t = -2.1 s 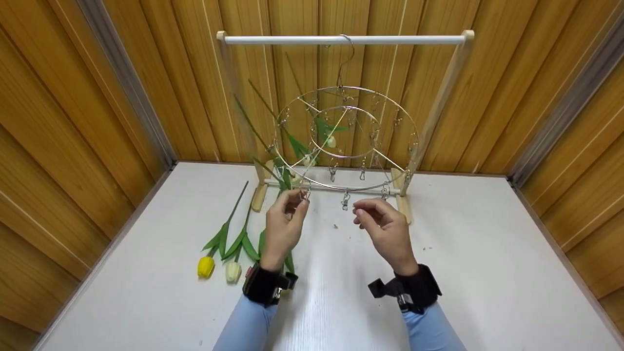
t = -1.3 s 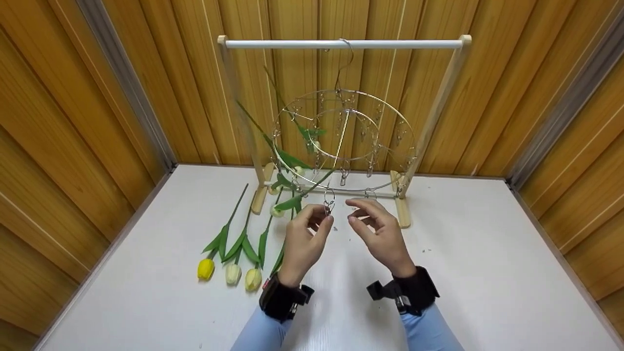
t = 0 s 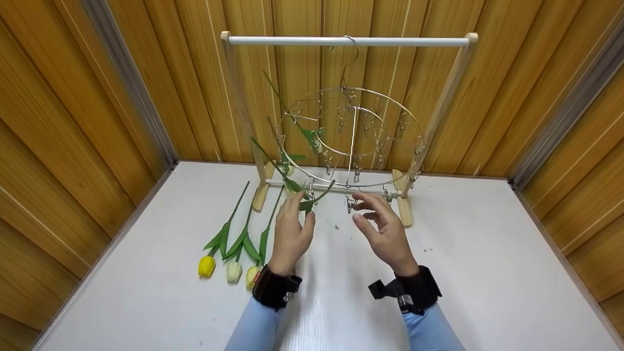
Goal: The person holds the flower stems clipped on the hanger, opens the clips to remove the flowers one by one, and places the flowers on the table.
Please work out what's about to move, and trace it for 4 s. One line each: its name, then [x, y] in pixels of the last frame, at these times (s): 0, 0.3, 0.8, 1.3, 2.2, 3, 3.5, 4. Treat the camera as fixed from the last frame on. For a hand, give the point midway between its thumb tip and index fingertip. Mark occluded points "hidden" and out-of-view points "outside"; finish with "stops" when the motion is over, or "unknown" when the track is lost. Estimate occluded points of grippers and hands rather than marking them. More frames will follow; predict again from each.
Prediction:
white tulip: [311, 202] [318, 208] [326, 214] [333, 216] [348, 218] stops
left hand: [314, 204] [323, 210] [333, 216] [339, 218] [346, 220] [337, 201] stops
right hand: [359, 208] [360, 208] [364, 206] [370, 205] [352, 217] stops

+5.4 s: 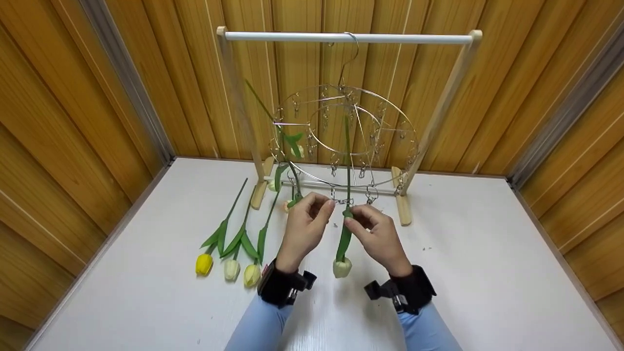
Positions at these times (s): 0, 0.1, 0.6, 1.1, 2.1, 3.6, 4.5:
white tulip: [348, 216] [348, 216] [348, 217] [347, 217] [347, 220] [352, 224] [352, 229]

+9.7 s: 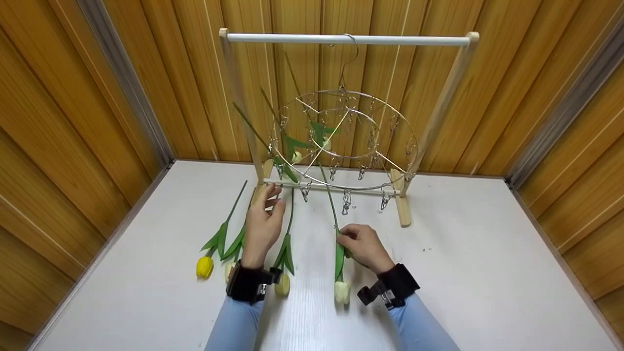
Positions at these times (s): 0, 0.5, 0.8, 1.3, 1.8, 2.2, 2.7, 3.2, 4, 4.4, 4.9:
white tulip: [339, 241] [327, 242] [321, 243] stops
right hand: [342, 240] [332, 243] [328, 245] [324, 246] [323, 247] [322, 246] [329, 252] [341, 230] [364, 217] [387, 211] [405, 205]

